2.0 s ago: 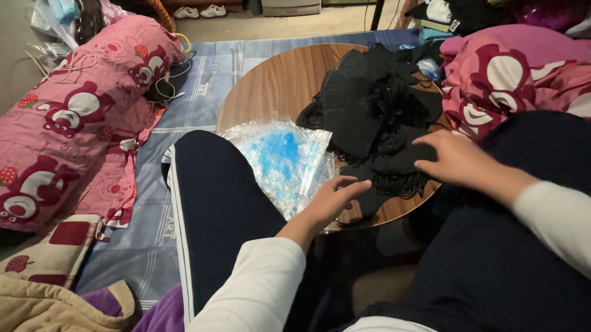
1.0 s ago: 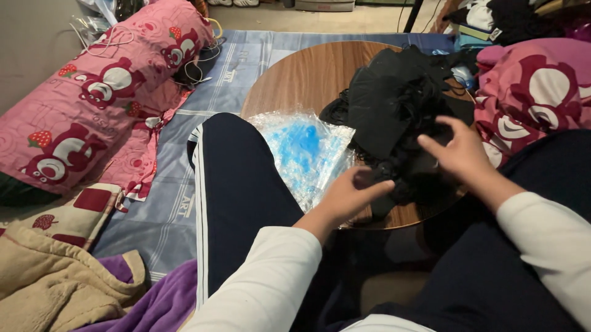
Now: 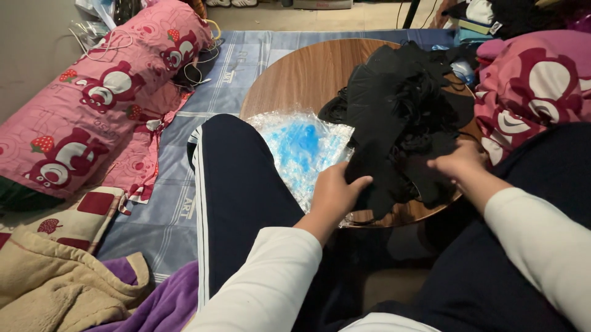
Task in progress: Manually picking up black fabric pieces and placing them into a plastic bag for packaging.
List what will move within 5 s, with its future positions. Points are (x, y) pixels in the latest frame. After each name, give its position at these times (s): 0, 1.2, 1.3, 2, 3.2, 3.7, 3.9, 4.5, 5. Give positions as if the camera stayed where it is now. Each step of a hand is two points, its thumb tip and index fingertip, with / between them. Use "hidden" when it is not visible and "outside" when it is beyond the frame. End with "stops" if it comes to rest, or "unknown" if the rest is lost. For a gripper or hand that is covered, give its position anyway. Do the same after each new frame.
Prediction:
stack of black fabric masks: (373, 179) (350, 167) (349, 165) (373, 172) (380, 185) (385, 184) (384, 186) stops
black fabric mask: (427, 177) (407, 152) (406, 155) hidden hidden hidden hidden hidden hidden
left hand: (371, 182)/(357, 177) (341, 164)/(343, 174) (338, 165)/(341, 172) (357, 153)/(364, 169) (366, 166)/(362, 175) (356, 162)/(362, 172) (364, 166)/(365, 176) (377, 177)/(372, 180) (373, 173)/(373, 181)
right hand: (431, 165)/(451, 147) (429, 162)/(441, 149) (430, 172)/(438, 153) (365, 179)/(368, 178) (387, 165)/(393, 156) (394, 162)/(396, 154) (392, 165)/(394, 157) (387, 166)/(389, 158) (387, 167)/(389, 160)

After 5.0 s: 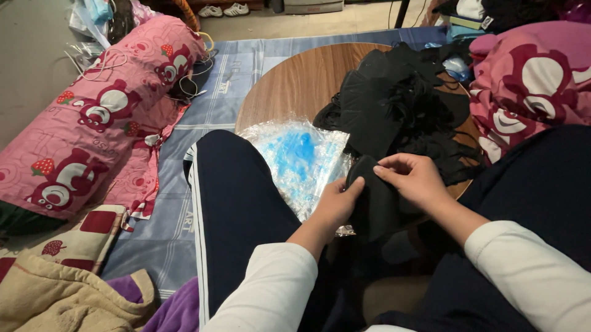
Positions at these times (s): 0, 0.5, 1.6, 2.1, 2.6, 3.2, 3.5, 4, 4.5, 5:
stack of black fabric masks: (373, 196) (375, 195) (370, 191) (331, 176) (327, 172) (327, 169) (333, 166) (354, 168) (383, 198) (381, 201)
black fabric mask: hidden hidden hidden (388, 189) (384, 186) (397, 140) (361, 167) (362, 166) hidden hidden
left hand: (362, 178)/(363, 186) (358, 171)/(363, 181) (364, 188)/(358, 189) (319, 175)/(314, 176) (318, 174)/(314, 176) (321, 171)/(315, 173) (325, 161)/(332, 166) (339, 162)/(342, 166) (373, 189)/(374, 189) (375, 187)/(371, 190)
right hand: (377, 172)/(379, 164) (379, 168)/(381, 160) (388, 161)/(388, 160) (396, 204)/(407, 170) (399, 185)/(407, 174) (409, 148)/(418, 141) (373, 172)/(383, 172) (369, 172)/(382, 175) (375, 155)/(376, 162) (377, 155)/(374, 168)

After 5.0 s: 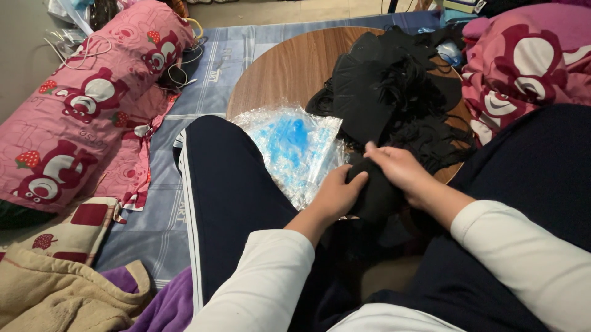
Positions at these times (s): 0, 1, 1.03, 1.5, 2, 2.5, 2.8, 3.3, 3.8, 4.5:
stack of black fabric masks: (375, 188) (327, 168) (327, 167) (339, 162) (355, 169) (372, 186) (371, 185) (371, 184) (372, 192) (367, 193)
black fabric mask: hidden (377, 141) (375, 141) (351, 162) hidden hidden hidden hidden hidden hidden
left hand: (369, 174)/(365, 178) (303, 158)/(304, 164) (303, 158)/(304, 164) (323, 151)/(333, 158) (330, 160)/(335, 162) (358, 170)/(358, 174) (359, 168)/(354, 164) (358, 173)/(355, 170) (358, 185)/(353, 181) (353, 184)/(345, 178)
right hand: (371, 143)/(368, 156) (394, 137)/(411, 130) (393, 135)/(409, 129) (364, 161)/(374, 146) (372, 152)/(389, 142) (365, 154)/(360, 153) (369, 152)/(365, 151) (371, 151)/(369, 150) (382, 146)/(376, 138) (383, 144)/(381, 144)

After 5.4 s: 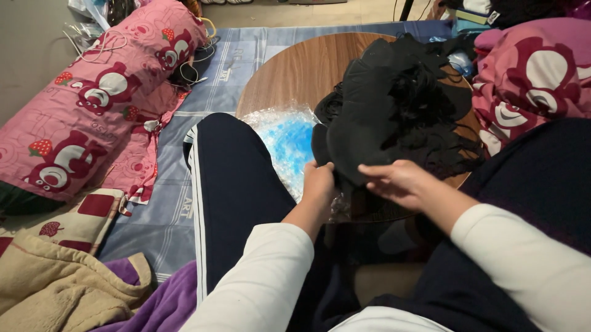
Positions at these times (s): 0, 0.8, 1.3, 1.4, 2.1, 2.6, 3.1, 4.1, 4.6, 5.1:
stack of black fabric masks: (326, 155) (344, 157) (372, 180) (377, 187) (377, 189) (379, 232) (376, 244) (368, 206) (321, 155) (336, 158)
black fabric mask: hidden hidden hidden hidden hidden (366, 177) (366, 179) (373, 146) (349, 151) (343, 155)
left hand: (330, 161)/(325, 161) (334, 156)/(328, 158) (346, 170)/(346, 162) (356, 172)/(357, 165) (362, 171)/(360, 176) (365, 215)/(353, 219) (365, 225)/(350, 224) (354, 193)/(346, 203) (327, 161)/(322, 164) (326, 161)/(320, 159)
right hand: (364, 167)/(376, 170) (353, 175)/(369, 181) (390, 134)/(395, 144) (378, 139)/(380, 148) (380, 153)/(382, 151) (366, 202)/(372, 191) (366, 174)/(368, 157) (388, 164)/(396, 165) (357, 172)/(370, 169) (352, 175)/(368, 178)

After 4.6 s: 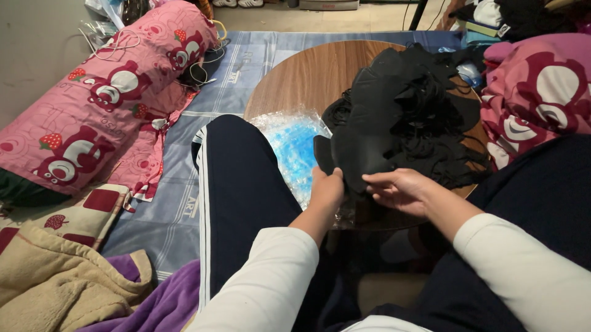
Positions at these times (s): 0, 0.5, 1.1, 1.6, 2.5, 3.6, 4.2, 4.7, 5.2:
stack of black fabric masks: (331, 160) (345, 163) (378, 188) (380, 192) (381, 191) (384, 195) (383, 199) (379, 201) (370, 182)
black fabric mask: hidden hidden hidden hidden hidden hidden (372, 132) (376, 138) (395, 158)
left hand: (337, 166)/(331, 169) (336, 166)/(329, 164) (368, 181)/(364, 172) (388, 199)/(366, 190) (374, 177)/(366, 163) (375, 185)/(368, 161) (377, 198)/(364, 185) (371, 194)/(358, 182) (360, 181)/(349, 174)
right hand: (366, 178)/(379, 176) (360, 181)/(376, 184) (378, 149)/(381, 158) (385, 157)/(387, 156) (391, 152)/(381, 156) (384, 156)/(383, 160) (379, 155)/(384, 149) (389, 158)/(389, 151) (408, 166)/(416, 165)

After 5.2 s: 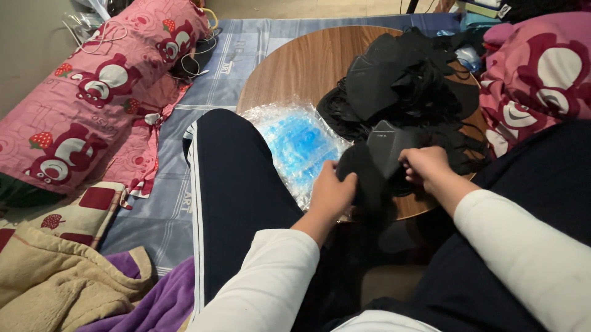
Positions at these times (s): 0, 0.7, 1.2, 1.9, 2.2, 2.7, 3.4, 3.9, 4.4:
stack of black fabric masks: (364, 175) (333, 153) (352, 158) (354, 161) (355, 162) (366, 169) (384, 194) (380, 197) (383, 205)
black fabric mask: (390, 149) (364, 146) (359, 157) (359, 160) (360, 162) hidden hidden hidden hidden
left hand: (354, 174)/(343, 168) (329, 154)/(330, 156) (338, 149)/(334, 156) (343, 152)/(338, 156) (344, 154)/(337, 157) (352, 169)/(346, 162) (382, 185)/(372, 171) (369, 176)/(365, 170) (379, 183)/(365, 187)
right hand: (403, 158)/(410, 157) (391, 146)/(390, 149) (371, 167)/(373, 170) (374, 166)/(375, 170) (374, 169)/(376, 173) (395, 168)/(411, 158) (380, 163)/(394, 171) (377, 167)/(385, 178) (374, 171)/(385, 175)

